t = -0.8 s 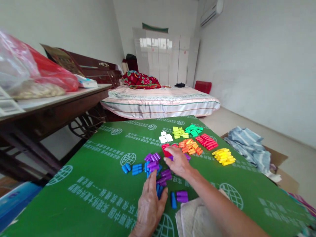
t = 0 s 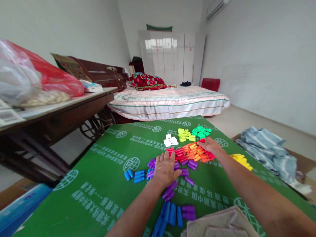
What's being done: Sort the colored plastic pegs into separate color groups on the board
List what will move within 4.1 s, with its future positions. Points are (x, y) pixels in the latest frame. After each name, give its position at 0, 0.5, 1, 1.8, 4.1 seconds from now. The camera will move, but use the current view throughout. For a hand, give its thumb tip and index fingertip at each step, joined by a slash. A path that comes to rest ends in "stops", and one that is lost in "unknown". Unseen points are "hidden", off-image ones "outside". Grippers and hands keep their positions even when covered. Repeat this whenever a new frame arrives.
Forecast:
bunch of blue pegs: (167, 216) (167, 216) (167, 216) (169, 231) hidden
bunch of purple pegs: (172, 182) (170, 184) (170, 184) (165, 203) (137, 169)
bunch of red pegs: (178, 155) (171, 156) (161, 165) (158, 164) (158, 164)
bunch of orange pegs: (195, 152) (181, 159) (166, 187) (165, 189) hidden
bunch of red pegs: (206, 151) (191, 168) (203, 169) (203, 169) hidden
bunch of yellow pegs: (241, 161) (241, 161) (241, 161) (231, 162) (154, 204)
right hand: (198, 142)/(203, 142) (178, 155)/(180, 151) (157, 166)/(157, 163) (228, 156)/(234, 152) (203, 125)/(204, 126)

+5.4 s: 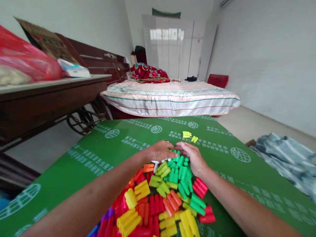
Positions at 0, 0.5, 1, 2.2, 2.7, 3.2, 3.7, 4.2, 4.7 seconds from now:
bunch of green pegs: (181, 174) (157, 194) (172, 198) (172, 198) (172, 198) (166, 200) (154, 200) (151, 190) (156, 180)
bunch of lime pegs: (162, 178) (142, 198) (152, 191) hidden hidden hidden hidden hidden hidden
bunch of white pegs: (157, 165) (153, 158) (153, 158) (153, 158) (153, 158) (153, 158) (153, 158) (153, 158) (150, 153)
right hand: (181, 144)/(176, 145) (129, 190)/(127, 186) (176, 138)/(180, 135) outside outside/(197, 191) (178, 231)/(174, 190) (151, 210)/(148, 183) (108, 218)/(107, 193) (143, 160)/(149, 153)

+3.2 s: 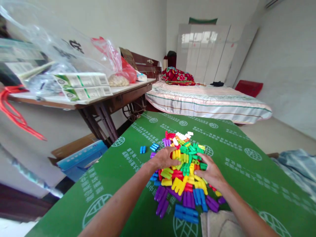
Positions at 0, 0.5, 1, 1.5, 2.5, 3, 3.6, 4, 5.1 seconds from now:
bunch of green pegs: (191, 156) (184, 154) (184, 148) (181, 151) hidden hidden hidden hidden hidden
left hand: (179, 164)/(178, 151) (176, 173)/(177, 153) (174, 192)/(174, 171) unknown
right hand: (197, 171)/(196, 154) (183, 157)/(181, 146) (163, 152)/(161, 143) (175, 137)/(177, 135) (195, 164)/(191, 157) (194, 202)/(191, 179) (188, 170)/(185, 164) (204, 155)/(208, 151) (197, 176)/(192, 172)

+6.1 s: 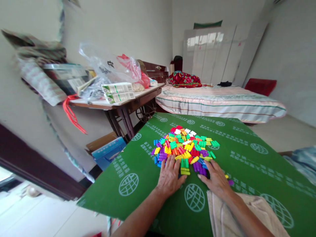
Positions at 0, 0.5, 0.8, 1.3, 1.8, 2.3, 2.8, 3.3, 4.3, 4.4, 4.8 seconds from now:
single purple peg: (231, 182) (231, 182) (231, 182) (231, 182) (220, 181) (209, 179) (206, 181) stops
left hand: (184, 176)/(180, 160) (177, 171)/(174, 162) (176, 171)/(173, 163) (175, 169)/(172, 162) (175, 168)/(172, 161) (175, 168)/(172, 161) (175, 168)/(171, 162) (174, 167)/(171, 162) stops
right hand: (201, 174)/(204, 161) (192, 172)/(196, 158) (188, 171)/(190, 158) (194, 168)/(195, 158) (209, 175)/(210, 166) (202, 177)/(199, 167) (199, 180)/(195, 169) (204, 185)/(201, 173) (205, 179)/(202, 173) stops

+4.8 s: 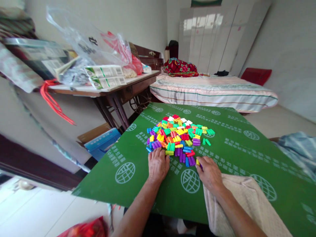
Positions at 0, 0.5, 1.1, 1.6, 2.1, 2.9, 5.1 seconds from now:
lime peg cluster: (169, 153) (169, 153) (173, 154) (174, 156) (174, 158) (189, 161) hidden
left hand: (167, 155)/(165, 152) (166, 154)/(165, 151) (170, 157)/(170, 151) (173, 160)/(173, 159) (173, 162)/(174, 157) (190, 164)/(188, 166) (146, 132)/(140, 134)
right hand: (199, 164)/(196, 159) (199, 164)/(195, 158) (199, 165)/(195, 159) (199, 166)/(195, 160) (199, 166)/(195, 160) (191, 171)/(190, 158) unknown

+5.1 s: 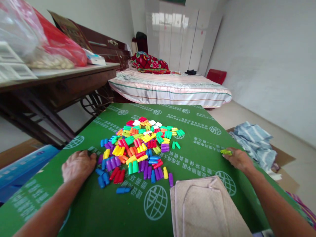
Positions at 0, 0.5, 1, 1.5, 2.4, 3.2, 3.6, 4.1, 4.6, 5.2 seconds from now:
lime peg block: (175, 129) (175, 129) (175, 129) (175, 129) (174, 134) (176, 137) (182, 140) (221, 153) (232, 156) (231, 154)

